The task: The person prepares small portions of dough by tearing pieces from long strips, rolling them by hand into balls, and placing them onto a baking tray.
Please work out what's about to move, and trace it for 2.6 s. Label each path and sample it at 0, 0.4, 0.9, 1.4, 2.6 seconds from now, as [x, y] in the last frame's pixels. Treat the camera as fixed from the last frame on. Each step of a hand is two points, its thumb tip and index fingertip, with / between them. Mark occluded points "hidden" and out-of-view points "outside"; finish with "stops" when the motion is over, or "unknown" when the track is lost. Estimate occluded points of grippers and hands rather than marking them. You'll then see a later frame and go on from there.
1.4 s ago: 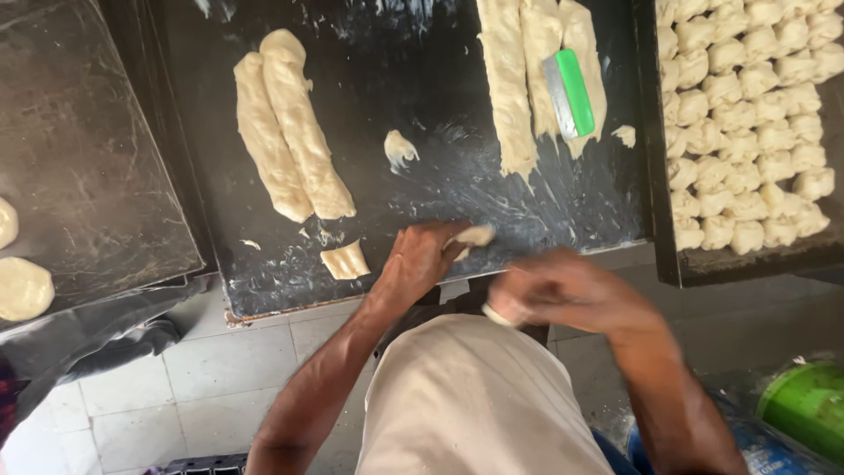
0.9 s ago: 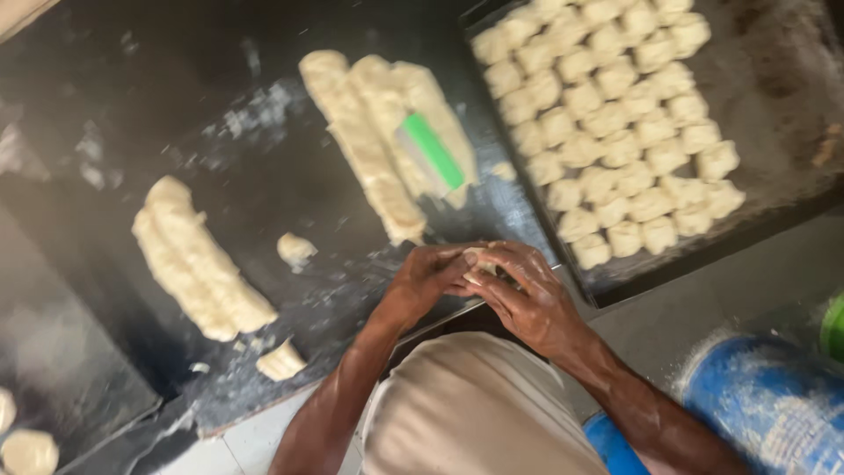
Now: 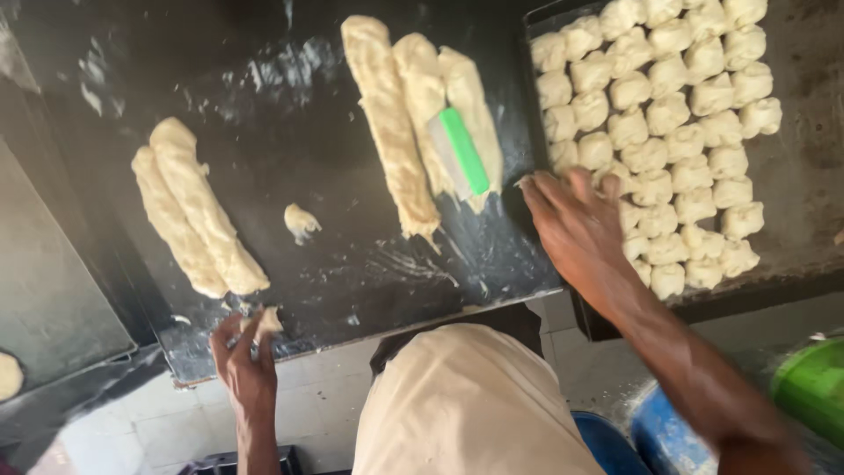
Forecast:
squarish dough portion: [265, 323] [273, 329] [370, 300] [376, 330] [685, 269]
tiny dough scrap: [525, 182] [496, 238] [465, 295] hidden hidden
left hand: [270, 336]/[258, 312] [274, 347]/[272, 318] [374, 304]/[375, 289] [382, 336]/[399, 315] [493, 275]/[524, 248]
right hand: [559, 203]/[546, 184] [432, 257]/[432, 238] [475, 296]/[470, 284] [384, 353]/[376, 331] [721, 288]/[699, 265]

